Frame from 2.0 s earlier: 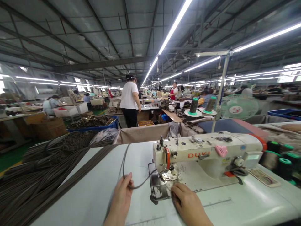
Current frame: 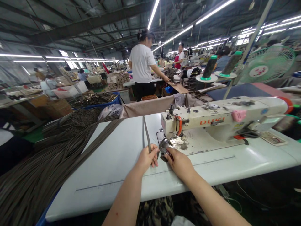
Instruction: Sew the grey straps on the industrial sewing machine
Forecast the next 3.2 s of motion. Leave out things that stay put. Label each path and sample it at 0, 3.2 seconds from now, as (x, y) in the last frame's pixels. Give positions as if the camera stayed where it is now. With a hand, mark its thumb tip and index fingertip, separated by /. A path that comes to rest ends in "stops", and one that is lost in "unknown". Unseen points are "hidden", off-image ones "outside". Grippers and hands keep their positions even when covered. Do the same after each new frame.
grey strap: (149, 144) (137, 135)
small metal thread snips: (167, 151) (174, 165)
left hand: (160, 147)/(158, 151) (137, 129)/(136, 132)
right hand: (167, 154)/(165, 150) (178, 164)/(173, 161)

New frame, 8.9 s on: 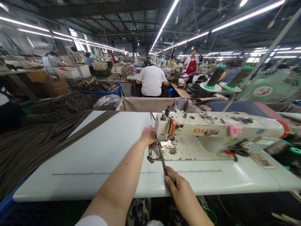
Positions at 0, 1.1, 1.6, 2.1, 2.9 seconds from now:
grey strap: (152, 118) (153, 120) (148, 123) (132, 138) (125, 141)
grey strap: (163, 162) (163, 160) hidden hidden (150, 155)
left hand: (159, 137)/(159, 130) (156, 134)/(158, 134) (152, 127)/(151, 130) (138, 142)/(137, 143) (132, 145)/(132, 147)

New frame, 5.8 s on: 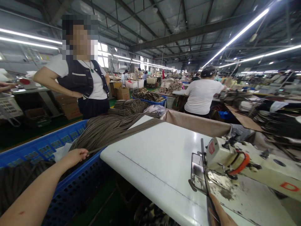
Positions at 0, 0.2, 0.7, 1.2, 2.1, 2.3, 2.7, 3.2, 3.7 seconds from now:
grey strap: hidden hidden (208, 186) (208, 189) (215, 208) (210, 211) (210, 209) (211, 217) (211, 206)

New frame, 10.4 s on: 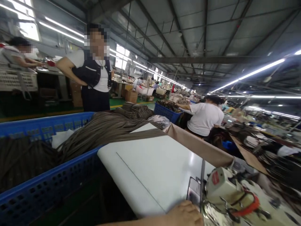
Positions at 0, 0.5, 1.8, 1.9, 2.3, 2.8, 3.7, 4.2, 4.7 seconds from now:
grey strap: (203, 173) (204, 179) (206, 177) (206, 177) (201, 183) (194, 168) (186, 171) (184, 177) (180, 187)
left hand: (202, 225)/(198, 222) outside (188, 211)/(201, 213) (191, 209)/(200, 212) (199, 196)/(204, 197) (198, 198)/(202, 197) (191, 207)/(194, 208) (193, 216)/(197, 214) outside/(200, 225)

